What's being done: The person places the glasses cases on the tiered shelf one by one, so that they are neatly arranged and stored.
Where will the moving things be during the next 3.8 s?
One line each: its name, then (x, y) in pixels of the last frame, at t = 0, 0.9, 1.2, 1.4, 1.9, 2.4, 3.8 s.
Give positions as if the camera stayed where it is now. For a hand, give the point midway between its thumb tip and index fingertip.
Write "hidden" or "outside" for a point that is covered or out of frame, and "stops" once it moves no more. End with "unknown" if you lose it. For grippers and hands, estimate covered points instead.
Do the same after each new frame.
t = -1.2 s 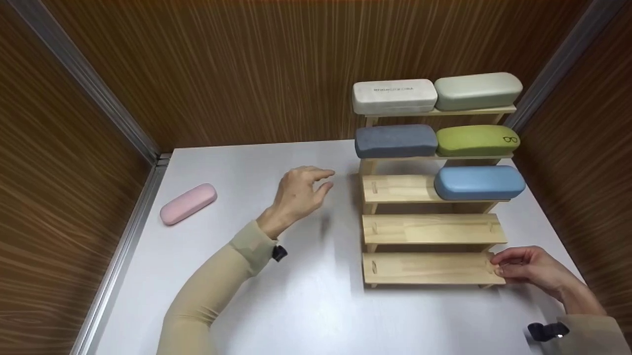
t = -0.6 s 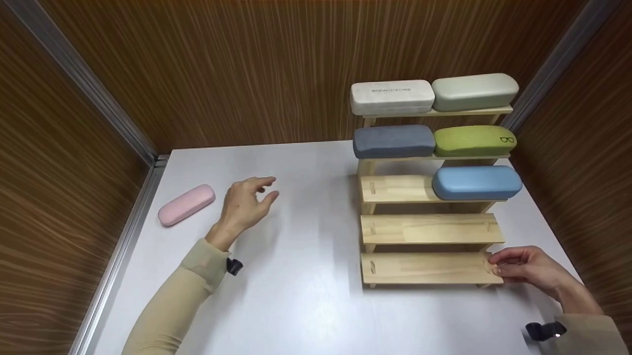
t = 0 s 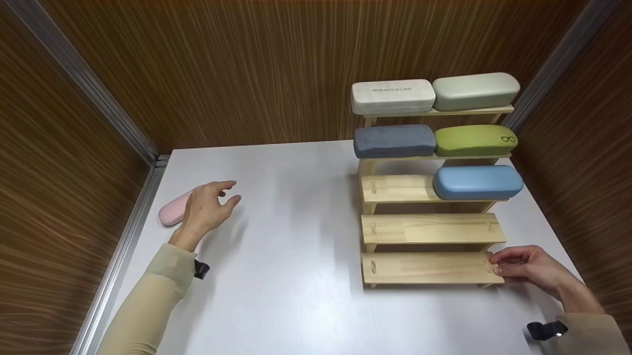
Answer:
left hand: (243, 187) (205, 197) (199, 201) (197, 202) stops

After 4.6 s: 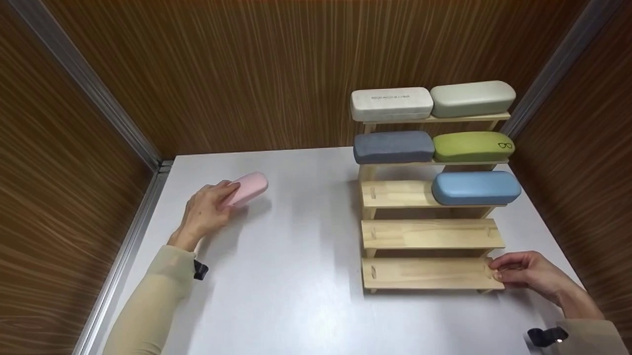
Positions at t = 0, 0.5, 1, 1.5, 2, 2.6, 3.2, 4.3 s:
pink glasses case: (240, 192) (254, 189) (270, 188) (285, 187) (298, 185) (318, 182) (338, 184) hidden
left hand: (241, 192) (257, 190) (272, 188) (285, 189) (298, 187) (317, 185) (338, 187) unknown

